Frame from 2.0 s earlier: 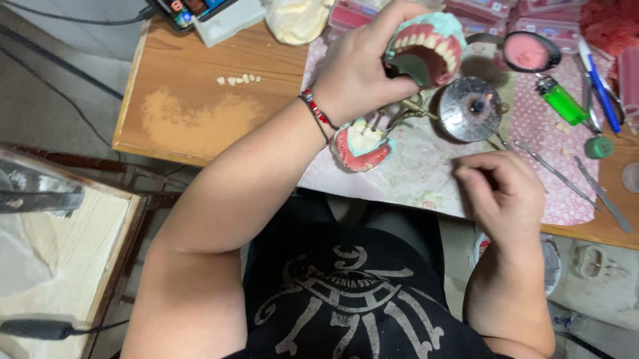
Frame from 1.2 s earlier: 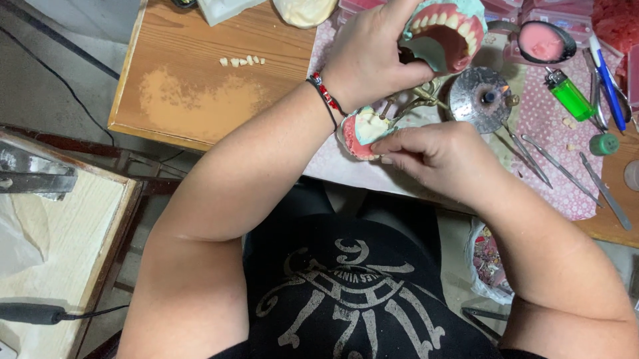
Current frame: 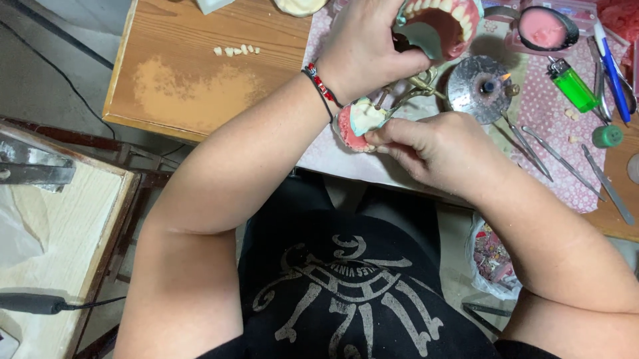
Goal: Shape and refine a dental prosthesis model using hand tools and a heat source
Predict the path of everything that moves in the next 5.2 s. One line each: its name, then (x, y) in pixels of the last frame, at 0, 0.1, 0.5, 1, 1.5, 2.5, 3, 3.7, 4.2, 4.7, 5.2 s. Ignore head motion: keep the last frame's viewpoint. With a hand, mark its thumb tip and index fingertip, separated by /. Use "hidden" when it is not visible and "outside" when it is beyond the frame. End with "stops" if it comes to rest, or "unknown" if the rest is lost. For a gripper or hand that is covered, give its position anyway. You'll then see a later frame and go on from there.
left hand: (421, 52)/(416, 9) (421, 52)/(419, 5) (422, 55)/outside (426, 55)/outside (437, 53)/outside (431, 57)/outside (425, 61)/outside (424, 59)/outside (431, 52)/outside (427, 54)/outside (429, 52)/outside
right hand: (382, 149)/(373, 143) (378, 149)/(376, 143) (377, 151)/(368, 141) (376, 154)/(369, 140) (384, 146)/(374, 141) (382, 149)/(379, 145) (385, 148)/(387, 149) (383, 148)/(382, 147) (380, 145)/(371, 138) stops

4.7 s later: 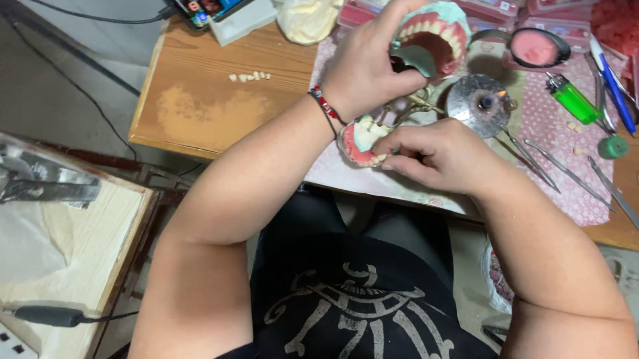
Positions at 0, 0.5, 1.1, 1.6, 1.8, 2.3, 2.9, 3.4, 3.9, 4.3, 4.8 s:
brass articulator with upper and lower denture models: (411, 103) (415, 102) (412, 102) (413, 101) (410, 103) (412, 102) (415, 100) (408, 100) (403, 98) (407, 96) (400, 96)
left hand: (426, 76)/(429, 4) (428, 74)/(430, 3) (421, 73)/(412, 23) (419, 72)/(417, 31) (425, 72)/(422, 27) (420, 69)/(419, 28) (423, 70)/(418, 26) (423, 73)/(426, 22) (412, 76)/(417, 11) (416, 72)/(417, 16) (428, 69)/(401, 7)
right hand: (384, 166)/(378, 157) (383, 165)/(376, 155) (380, 166)/(373, 157) (384, 161)/(374, 155) (381, 163)/(374, 156) (381, 163)/(376, 156) (384, 160)/(378, 154) (385, 165)/(384, 148) (452, 138)/(535, 74) (407, 178)/(427, 149) (386, 193)/(406, 136)

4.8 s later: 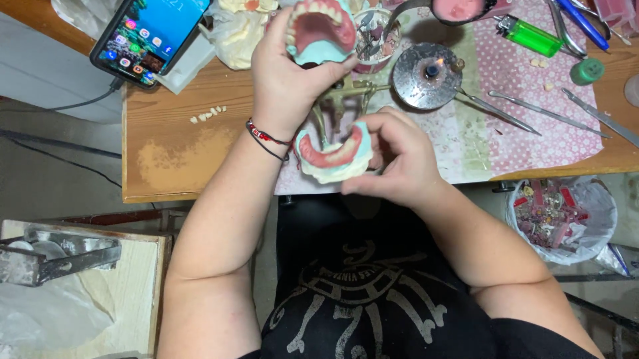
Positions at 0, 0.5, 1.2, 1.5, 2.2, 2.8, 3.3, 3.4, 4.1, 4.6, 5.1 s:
brass articulator with upper and lower denture models: (334, 95) (341, 106) (333, 109) (330, 113) (334, 112) (335, 123) (346, 139) (346, 140) (341, 140) stops
slim metal wax carver: (499, 114) (499, 114) (499, 114) (499, 114) (498, 105) (485, 113) (494, 98) (494, 100) (492, 105) (497, 123) (445, 150)
left hand: (355, 59)/(309, 11) (355, 79)/(329, 46) (341, 86)/(316, 37) (345, 92)/(316, 40) (350, 93)/(315, 41) (342, 69)/(339, 62) (374, 97)/(376, 83) (374, 91)/(376, 87) (374, 97)/(375, 88) (378, 98)/(378, 91) (378, 106)/(376, 96)
right hand: (346, 192)/(354, 130) (360, 181)/(358, 126) (346, 190)/(350, 139) (340, 197)/(346, 142) (476, 109)/(500, 121) (477, 130)/(490, 95) (481, 90)/(465, 75) (483, 87)/(470, 79) (482, 94)/(468, 80) (481, 108)/(471, 96) (412, 130)/(431, 138)

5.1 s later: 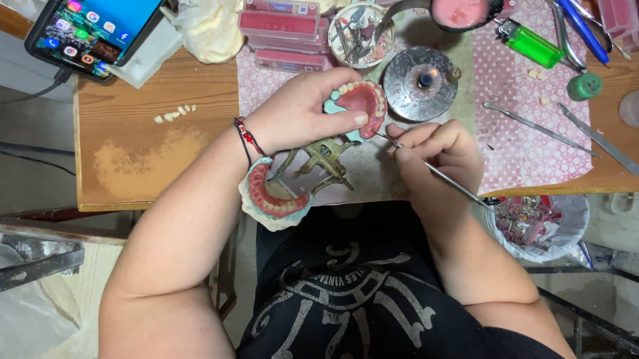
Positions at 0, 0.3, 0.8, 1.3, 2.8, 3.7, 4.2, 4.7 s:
slim metal wax carver: (434, 170) (410, 185) (398, 188) (402, 186) (386, 191) (392, 193) (388, 188) (389, 187)
right hand: (401, 147)/(421, 158) (379, 156)/(386, 169) (377, 156)/(370, 158) (381, 158)/(377, 173) (377, 157)/(377, 170) (384, 163)/(385, 176) (378, 152)/(391, 170) (378, 153)/(394, 173)

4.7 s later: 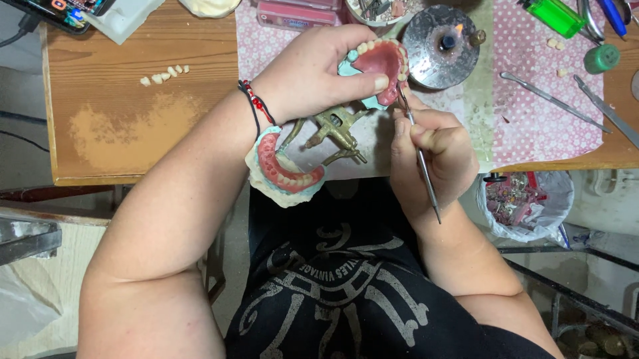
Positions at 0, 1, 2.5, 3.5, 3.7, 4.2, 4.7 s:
brass articulator with upper and lower denture models: (334, 125) (333, 128) (334, 127) (314, 107) stops
slim metal wax carver: (419, 156) (417, 163) (417, 162) (473, 160) (388, 153) (430, 154) (505, 134)
left hand: (385, 81)/(370, 72) (385, 85)/(378, 70) (386, 84)/(377, 74) (361, 58)/(358, 31) (357, 59)/(356, 28) stops
right hand: (399, 122)/(417, 143) (400, 128)/(417, 154) (402, 131)/(409, 152) (444, 127)/(444, 123) (367, 137)/(370, 127) (401, 152)/(411, 110) (479, 111)/(497, 128)

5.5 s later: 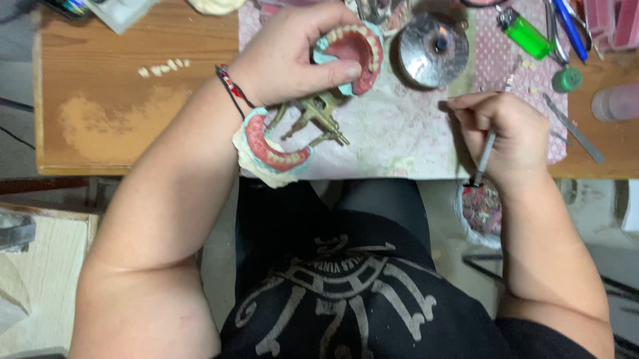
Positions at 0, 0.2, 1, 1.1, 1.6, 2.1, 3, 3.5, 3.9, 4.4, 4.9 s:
brass articulator with upper and lower denture models: (315, 109) (315, 111) (316, 107) (318, 107) (315, 109) (315, 108) (316, 108) (338, 113) (335, 124) (334, 122) (333, 129)
slim metal wax carver: (492, 130) (493, 131) (478, 117) (462, 121) (562, 110) outside outside (497, 84) (502, 91) stops
translucent plastic bottle with nozzle: (617, 103) (617, 103) (617, 103) (617, 103) (617, 103) (617, 103) (617, 103) (617, 103) (617, 103) outside (472, 127)
left hand: (361, 68)/(361, 38) (361, 67)/(361, 41) (362, 66)/(361, 37) (361, 66)/(362, 35) (359, 68)/(360, 41) (357, 70)/(360, 30) (358, 63)/(362, 38) (373, 69)/(378, 49) (368, 119)/(378, 42) (366, 118)/(373, 37) (370, 122)/(382, 38)
right hand: (457, 108)/(481, 132) (455, 120)/(481, 133) (434, 110)/(470, 120) (426, 112)/(453, 128) (498, 86)/(548, 104) outside (584, 29)/outside (498, 86)/(499, 71) (609, 93)/(611, 127) (629, 86)/outside (398, 157)/(443, 97)

